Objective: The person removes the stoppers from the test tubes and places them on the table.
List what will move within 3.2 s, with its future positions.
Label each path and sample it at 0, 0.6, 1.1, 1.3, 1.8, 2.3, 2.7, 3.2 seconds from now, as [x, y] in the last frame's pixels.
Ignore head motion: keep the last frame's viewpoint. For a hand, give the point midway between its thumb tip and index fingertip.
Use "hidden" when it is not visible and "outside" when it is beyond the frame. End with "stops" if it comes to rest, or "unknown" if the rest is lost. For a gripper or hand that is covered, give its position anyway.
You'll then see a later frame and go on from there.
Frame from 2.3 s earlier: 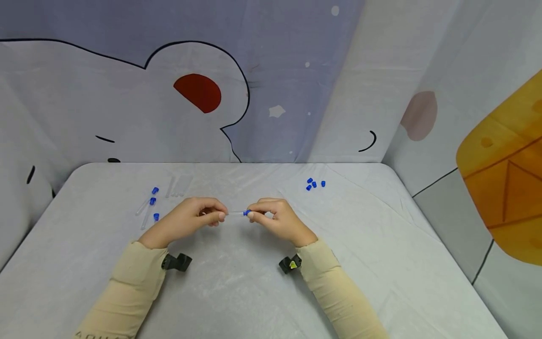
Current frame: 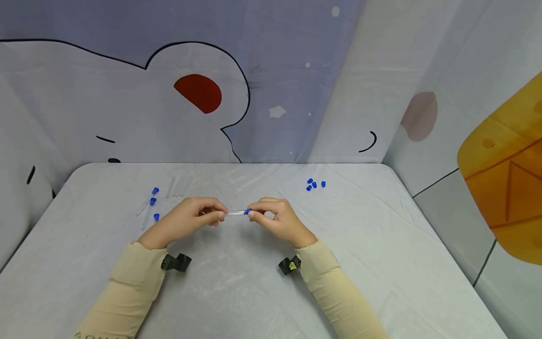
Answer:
clear test tube: [230, 214] [230, 211] [231, 212] [232, 212] [231, 211] [233, 211] [227, 206] [212, 189]
blue stopper: [247, 212] [247, 208] [248, 208] [248, 207] [247, 205] [249, 204] [258, 198] [274, 187]
left hand: [224, 216] [224, 215] [223, 215] [224, 215] [224, 213] [224, 213] [223, 207] [208, 193]
right hand: [245, 214] [246, 208] [246, 208] [246, 207] [246, 203] [248, 202] [255, 196] [270, 186]

